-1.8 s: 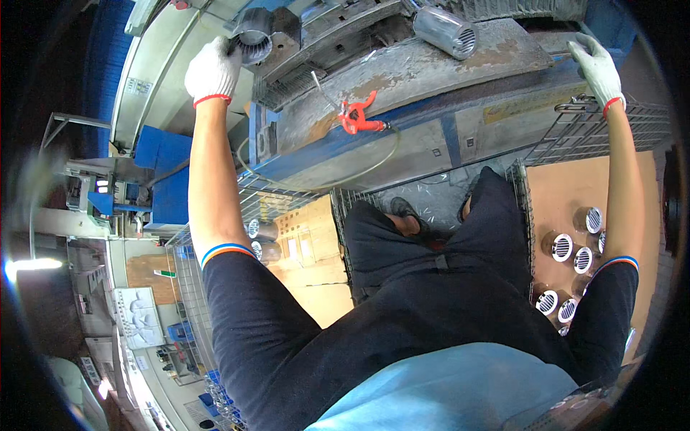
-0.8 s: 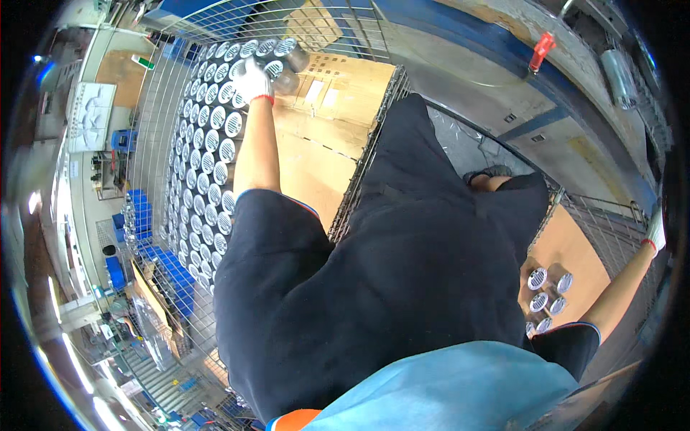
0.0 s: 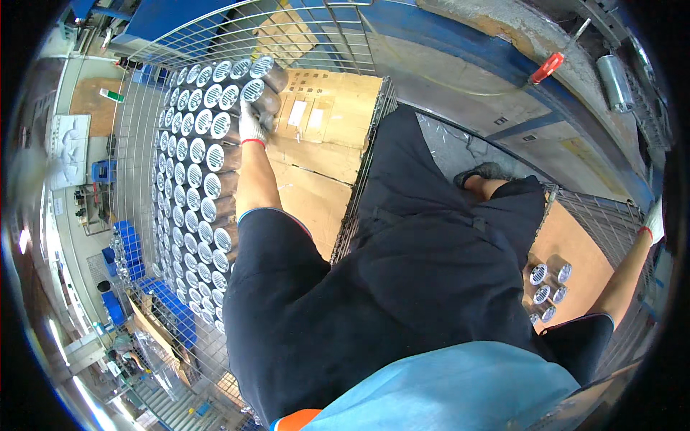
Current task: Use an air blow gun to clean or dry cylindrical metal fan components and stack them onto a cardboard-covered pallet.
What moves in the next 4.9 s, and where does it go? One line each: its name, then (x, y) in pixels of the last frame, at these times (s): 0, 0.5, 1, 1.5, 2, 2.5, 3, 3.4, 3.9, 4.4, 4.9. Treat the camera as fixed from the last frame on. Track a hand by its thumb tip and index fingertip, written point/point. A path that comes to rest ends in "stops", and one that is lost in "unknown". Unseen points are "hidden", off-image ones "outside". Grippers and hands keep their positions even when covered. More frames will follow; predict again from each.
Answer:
cylindrical metal fan component: (260, 97) (301, 79) (364, 52) outside outside stops
left hand: (248, 95)/(260, 99) (281, 85)/(289, 82) (304, 38)/(331, 47) outside outside outside outside outside outside outside outside
right hand: (661, 200)/(665, 201) (661, 190)/(662, 193) (659, 192)/(662, 195) (657, 184)/(660, 187) (658, 188)/(661, 189) unknown

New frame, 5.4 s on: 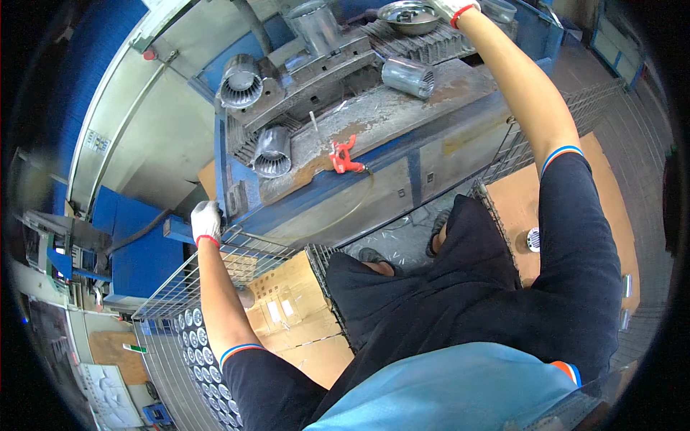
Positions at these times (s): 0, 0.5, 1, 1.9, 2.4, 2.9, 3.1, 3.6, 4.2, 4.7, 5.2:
red air blow gun: (343, 158) (343, 158) (343, 158) (339, 151) (517, 235) (524, 243) (527, 248) (531, 252) (534, 252) (530, 248) (529, 247)
cylindrical metal fan component: (409, 78) (409, 78) (413, 73) (546, 221) (548, 236) stops
left hand: (212, 200)/(217, 204) (212, 199)/(216, 203) (209, 198)/(213, 202) (363, 155)/(321, 136) (513, 244)/(503, 231) (522, 253)/(509, 244) (522, 257)/(511, 248) (527, 260)/(520, 250) (529, 258)/(533, 248) (529, 258)/(518, 249) (528, 258)/(519, 248)
right hand: outside (443, 7)/(448, 2) (407, 82)/(420, 70) (537, 231)/(545, 209) (538, 248)/(555, 225) (535, 255)/(556, 232) (535, 256)/(559, 234) (532, 256)/(554, 232) (535, 250)/(549, 231) stops

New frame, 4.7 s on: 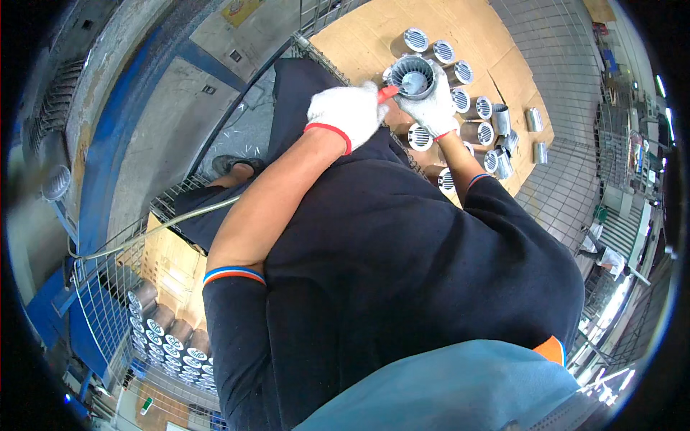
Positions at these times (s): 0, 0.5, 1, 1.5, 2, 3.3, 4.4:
red air blow gun: (385, 95) (384, 94) (386, 96) (374, 91) (381, 94) (82, 137) (82, 137)
cylindrical metal fan component: (413, 79) (412, 79) (411, 79) (408, 79) (406, 75) (367, 45) (367, 45)
left hand: (388, 108)/(370, 99) (386, 108)/(371, 97) (388, 109)/(366, 103) (375, 104)/(355, 99) (380, 108)/(359, 93) (72, 164)/(53, 174) (51, 173)/(47, 179)
right hand: (398, 92)/(415, 63) (398, 92)/(412, 65) (397, 90)/(403, 68) (395, 91)/(407, 65) (393, 88)/(410, 56) outside outside

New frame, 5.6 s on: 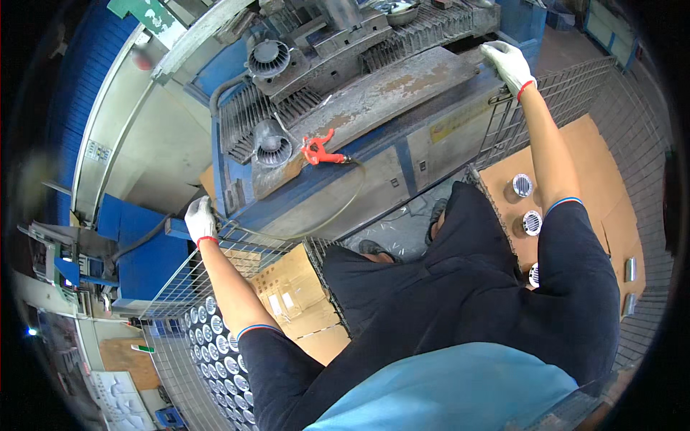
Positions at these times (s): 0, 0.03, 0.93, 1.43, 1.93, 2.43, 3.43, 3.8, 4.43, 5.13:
cylindrical metal fan component: (268, 56) (268, 56) (268, 56) (268, 56) (268, 56) (268, 56) (268, 56) (228, 82) (300, 80) hidden
cylindrical metal fan component: (272, 143) (272, 143) (272, 143) (272, 143) (272, 143) (272, 143) (272, 143) (272, 143) (272, 143) (258, 155)
cylindrical metal fan component: (342, 12) (342, 12) (342, 12) (342, 12) (342, 12) (342, 12) (397, 61) stops
left hand: (204, 197)/(205, 197) (205, 197)/(206, 197) (208, 195)/(210, 198) (207, 195)/(211, 197) (208, 193)/(212, 199) (208, 192)/(212, 197) (209, 160)/(202, 158) (217, 91)/(205, 91) (259, 95)/(236, 78) (249, 158)/(238, 149)
right hand: (482, 47)/(481, 49) (483, 47)/(481, 49) (485, 47)/(484, 48) (486, 46)/(485, 46) (485, 48)/(485, 48) (441, 39)/(443, 16) (400, 78)/(395, 43) (394, 70)/(391, 39) (316, 94)/(284, 52) (289, 40)/(300, 15)

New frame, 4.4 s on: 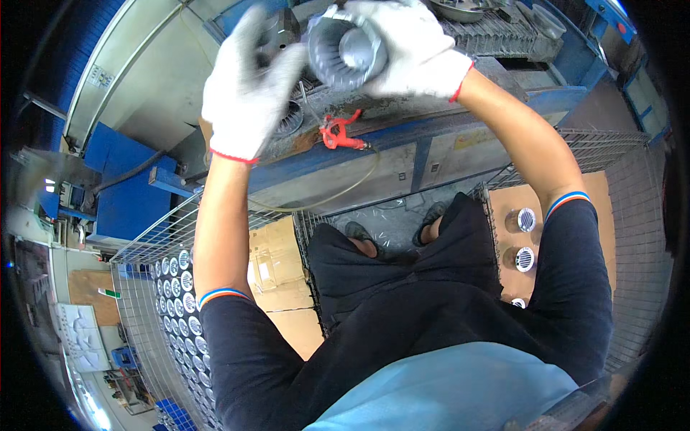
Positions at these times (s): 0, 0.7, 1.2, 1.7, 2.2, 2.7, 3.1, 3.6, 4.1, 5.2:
cylindrical metal fan component: (347, 48) hidden hidden outside stops
cylindrical metal fan component: (288, 117) (267, 117) (240, 62) (255, 31) (259, 26) hidden hidden hidden hidden hidden
cylindrical metal fan component: hidden hidden hidden hidden (218, 249) (218, 249) (218, 249) (218, 249) (212, 255) (241, 274)
left hand: (292, 53)/(268, 25) (257, 117)/(247, 104) (220, 75)/(211, 66) (236, 41)/(223, 37) (237, 30)/(225, 23) (186, 82)/(173, 61) (181, 259)/(173, 254) (234, 299)/(228, 295) (218, 247)/(204, 249) (229, 266)/(234, 270)
right hand: (362, 71)/(338, 10) outside outside (544, 81)/(546, 79) (544, 83)/(543, 81) (548, 79)/(549, 76) (551, 78)/(550, 74) (561, 72)/(561, 72) (562, 81)/(565, 81) unknown

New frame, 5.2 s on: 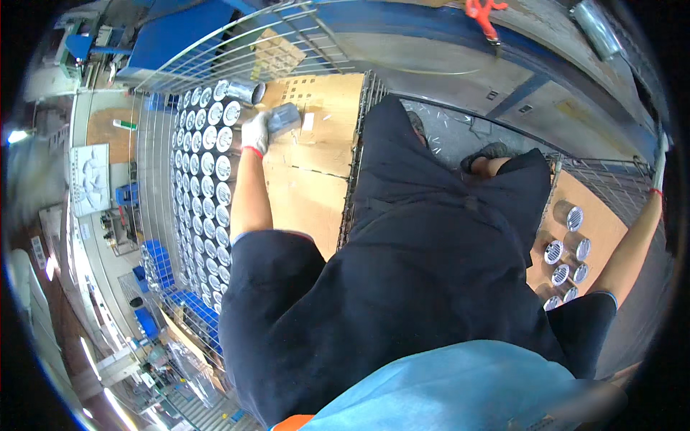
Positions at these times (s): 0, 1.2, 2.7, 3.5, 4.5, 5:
cylindrical metal fan component: (281, 120) outside stops
left hand: (272, 108)/(275, 114) outside outside outside outside outside

